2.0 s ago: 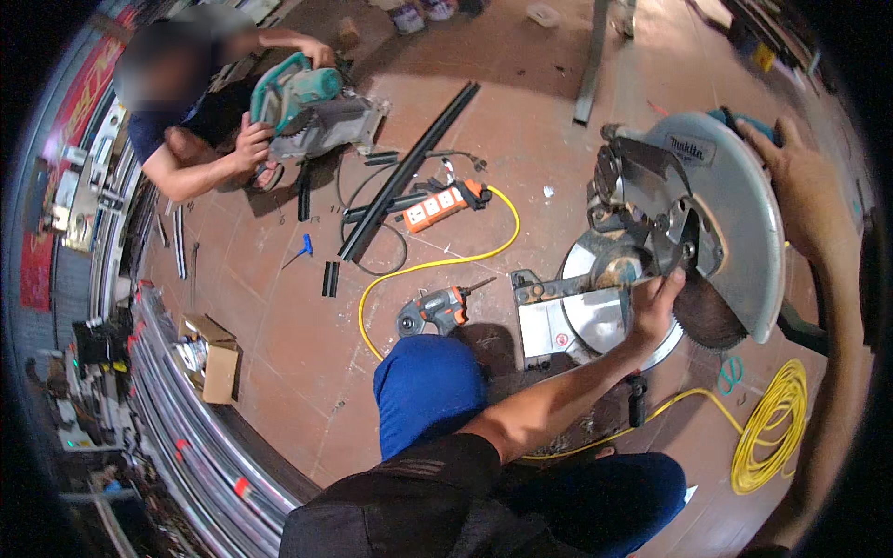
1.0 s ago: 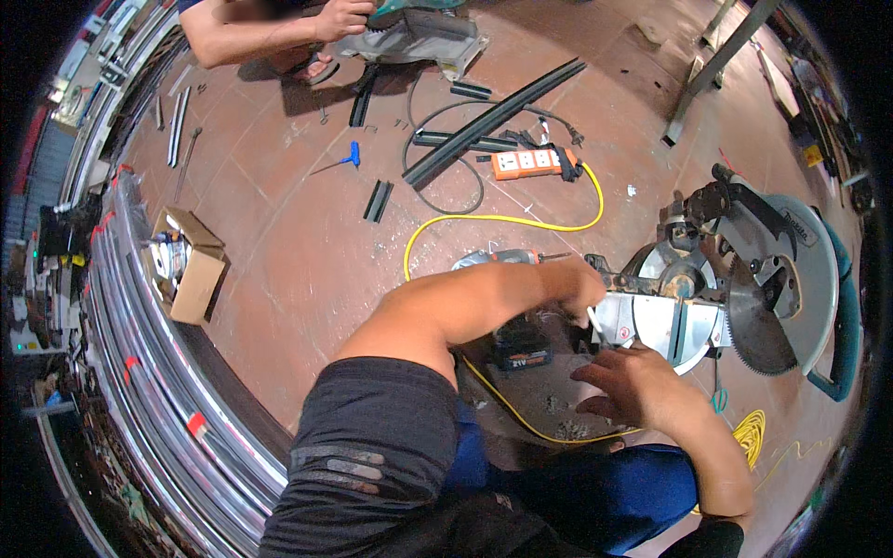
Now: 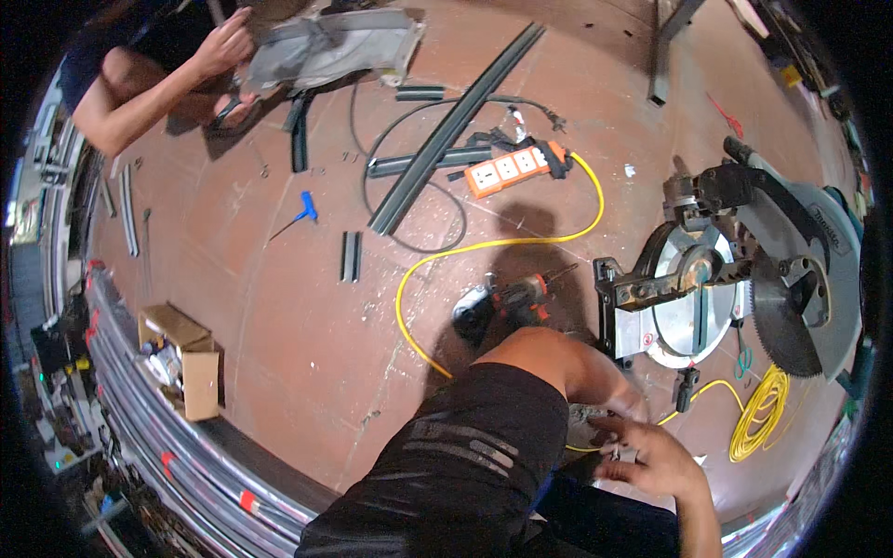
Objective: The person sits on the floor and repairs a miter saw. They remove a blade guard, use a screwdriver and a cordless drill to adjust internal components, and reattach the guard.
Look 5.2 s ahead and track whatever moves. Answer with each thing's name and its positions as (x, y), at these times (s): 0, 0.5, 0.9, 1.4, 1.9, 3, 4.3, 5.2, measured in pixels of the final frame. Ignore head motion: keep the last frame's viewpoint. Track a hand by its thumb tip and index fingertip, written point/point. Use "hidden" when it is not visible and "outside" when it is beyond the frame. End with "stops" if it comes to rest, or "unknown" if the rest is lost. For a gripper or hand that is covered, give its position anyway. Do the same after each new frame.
silver wrench: hidden hidden hidden (610, 388) (540, 136) hidden (278, 112) (280, 149)
left hand: (628, 446)/(629, 440) (598, 401)/(597, 392) (588, 387)/(587, 378) (604, 390)/(600, 381) (531, 162)/(539, 158) (300, 125)/(312, 122) (284, 123)/(291, 121) (244, 81)/(251, 87)
right hand: (595, 482)/(599, 427) (619, 501)/(609, 440) (642, 523)/(635, 466) (634, 519)/(627, 465) (638, 498)/(632, 444) (612, 475)/(602, 421) (615, 480)/(608, 427) (616, 473)/(608, 423)

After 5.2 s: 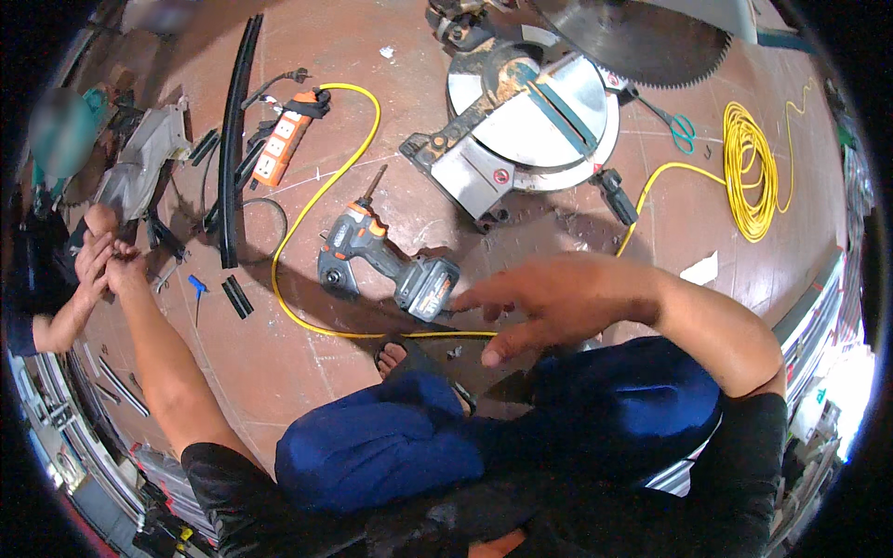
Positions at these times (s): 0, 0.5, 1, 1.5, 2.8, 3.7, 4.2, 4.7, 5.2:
gray and orange cordless drill: (385, 257) (385, 257) (386, 257) (313, 323) (288, 376) stops
left hand: (106, 246)/(112, 246) (347, 244)/(352, 252) (404, 243)/(406, 248) (325, 310)/(325, 307) (377, 279)/(327, 256) (359, 277)/(317, 266) (356, 274)/(315, 264) (332, 264)/(333, 271) (313, 269)/(330, 268)
right hand: (487, 363)/(462, 305) (683, 188)/(667, 188) (565, 311)/(571, 313) (570, 298)/(576, 306) (540, 282)/(534, 259) (555, 246)/(559, 232) (551, 244)/(557, 231) (552, 247)/(551, 234) (558, 242)/(555, 232)

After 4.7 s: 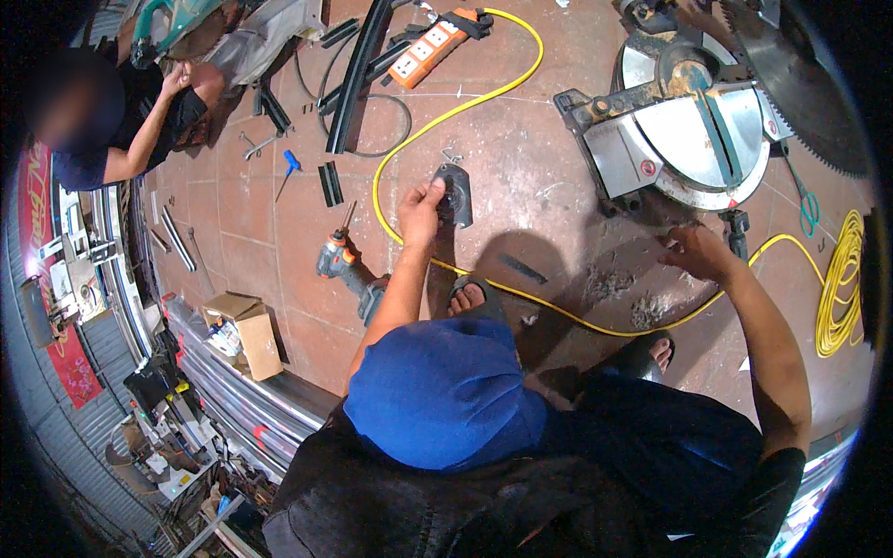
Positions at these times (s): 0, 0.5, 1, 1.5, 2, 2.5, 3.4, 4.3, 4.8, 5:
dark metal blade guard cover plate: (453, 195) (453, 196) (455, 196) (480, 199) (559, 190) (563, 207) (553, 208) (577, 183) (621, 208) (621, 211)
left hand: (443, 184)/(440, 192) (421, 183)/(438, 188) (429, 176)/(444, 189) (462, 171)/(469, 181) (513, 155)/(527, 184) (517, 170)/(552, 177) (513, 168)/(545, 155) (530, 182)/(535, 170) (586, 245)/(600, 205) (604, 267)/(626, 243)
right hand: (662, 260)/(665, 247) (668, 258)/(668, 247) (665, 259)/(667, 249) (664, 261)/(662, 248) (596, 263)/(600, 212) (597, 257)/(605, 220) (585, 260)/(596, 250) (618, 215)/(615, 228) (654, 164)/(597, 202) (652, 157)/(591, 182)

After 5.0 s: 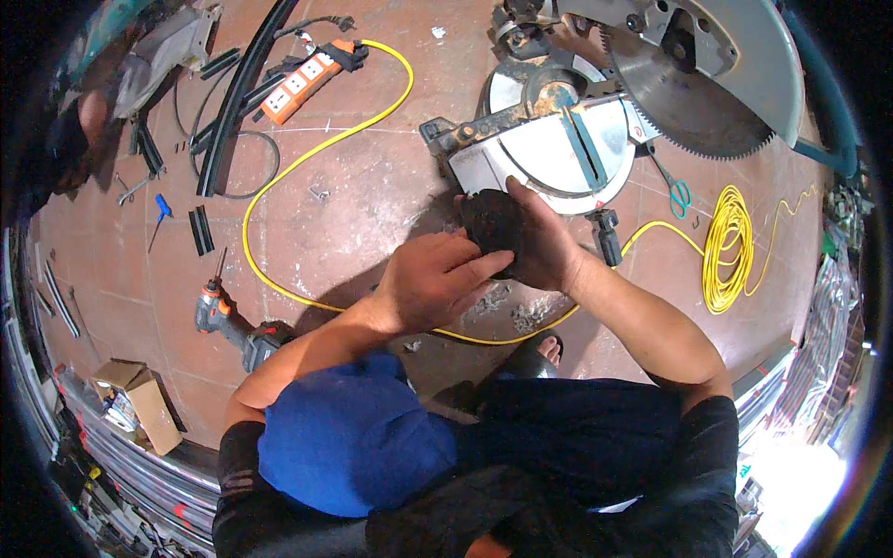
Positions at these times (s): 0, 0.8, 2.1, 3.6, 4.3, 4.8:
dark metal blade guard cover plate: (493, 227) (533, 202) (704, 75) (690, 41) stops
left hand: (481, 282)/(501, 256) (434, 230)/(435, 218) (470, 232)/(469, 228) (662, 47)/(669, 53) (661, 47)/(663, 60) (658, 44)/(662, 55)
right hand: (519, 174)/(459, 205) (564, 152)/(499, 174) (712, 97)/(725, 88) (709, 88)/(728, 42) (734, 103)/(765, 62) (717, 95)/(742, 51)

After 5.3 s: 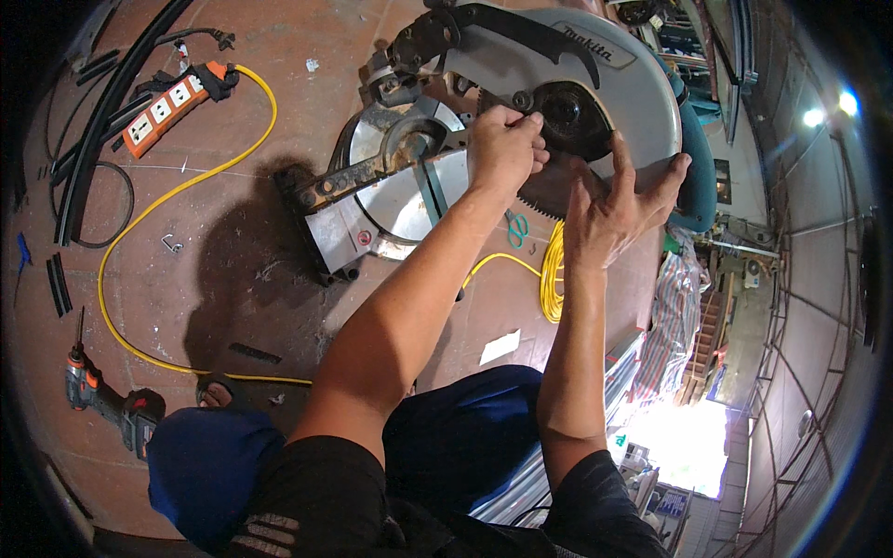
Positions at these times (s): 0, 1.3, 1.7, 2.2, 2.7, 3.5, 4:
left hand: (539, 114)/(534, 127) (523, 108)/(506, 114) (528, 103)/(515, 101) (516, 99)/(506, 100) (525, 97)/(513, 124) (531, 94)/(498, 109) (530, 97)/(508, 115)

